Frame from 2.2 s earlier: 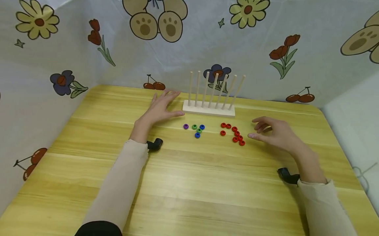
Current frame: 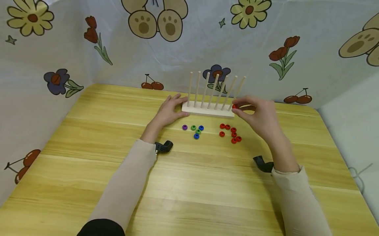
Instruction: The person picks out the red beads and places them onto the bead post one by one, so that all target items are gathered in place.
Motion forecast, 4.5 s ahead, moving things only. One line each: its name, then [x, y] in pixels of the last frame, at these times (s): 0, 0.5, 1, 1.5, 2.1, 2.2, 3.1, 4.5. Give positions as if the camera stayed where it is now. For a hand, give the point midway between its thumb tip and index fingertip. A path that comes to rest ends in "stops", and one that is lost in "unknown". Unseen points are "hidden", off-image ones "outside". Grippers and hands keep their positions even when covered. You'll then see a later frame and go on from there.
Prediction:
red bead: [235, 107] [210, 79] [192, 72] [188, 105] stops
right hand: [236, 107] [211, 77] [191, 69] [192, 71] [206, 77] [210, 80] [239, 106] [225, 127]

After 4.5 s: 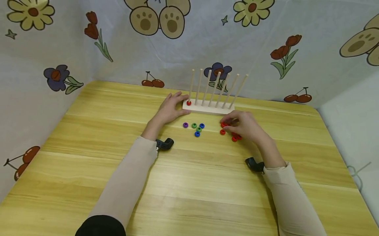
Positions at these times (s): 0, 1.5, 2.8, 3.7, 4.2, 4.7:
red bead: [223, 125] [207, 80] [189, 101] stops
right hand: [225, 126] [207, 79] [199, 66] [228, 86] [226, 93] [224, 97]

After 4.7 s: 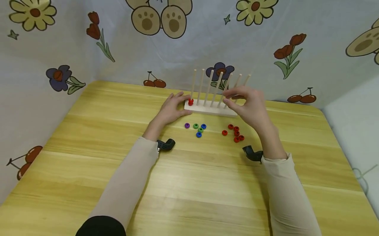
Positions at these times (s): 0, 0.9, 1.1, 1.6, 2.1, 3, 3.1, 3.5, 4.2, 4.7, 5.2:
red bead: [224, 133] [224, 133] [224, 133] [224, 133] [224, 127] [221, 98] [219, 92] [209, 69] [196, 69] [191, 98] [191, 98]
right hand: [226, 97] [231, 111] [233, 118] [226, 132] [227, 129] [222, 99] [222, 92] [211, 69] [196, 67] [200, 68] [220, 76]

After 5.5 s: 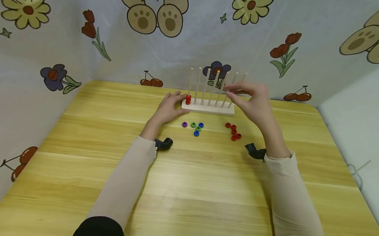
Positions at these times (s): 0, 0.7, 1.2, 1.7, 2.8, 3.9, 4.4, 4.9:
red bead: [228, 125] [228, 125] [227, 126] [229, 119] [217, 82] [194, 67] [189, 94] [189, 94]
right hand: [229, 90] [231, 122] [229, 126] [231, 119] [219, 82] [194, 65] [193, 69] [211, 77]

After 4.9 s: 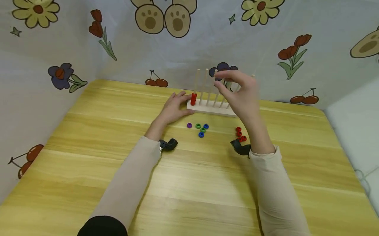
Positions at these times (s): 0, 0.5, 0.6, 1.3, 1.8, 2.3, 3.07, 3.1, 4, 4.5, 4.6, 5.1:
red bead: [239, 129] [239, 129] [239, 129] [239, 129] [239, 129] [240, 125] [239, 104] [238, 103] [217, 66] [202, 61] [200, 64] [199, 71]
right hand: [219, 79] [245, 95] [251, 98] [246, 122] [241, 129] [241, 125] [242, 105] [241, 103] [219, 65] [203, 59] [202, 61] [199, 69]

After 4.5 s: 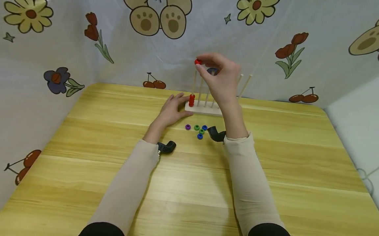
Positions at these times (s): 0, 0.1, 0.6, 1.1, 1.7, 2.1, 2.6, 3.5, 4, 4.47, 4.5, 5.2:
red bead: [198, 62] [197, 65] [196, 72] [193, 93] stops
red bead: [237, 136] [237, 136] [237, 136] [237, 136] [237, 136] [237, 136] [237, 136] [237, 136] [237, 134] [238, 129] [238, 129] [239, 114]
right hand: [200, 60] [198, 62] [196, 70] [200, 71] [226, 80] [239, 90] [255, 105] [243, 128] [237, 133] [238, 130] [238, 129] [240, 114]

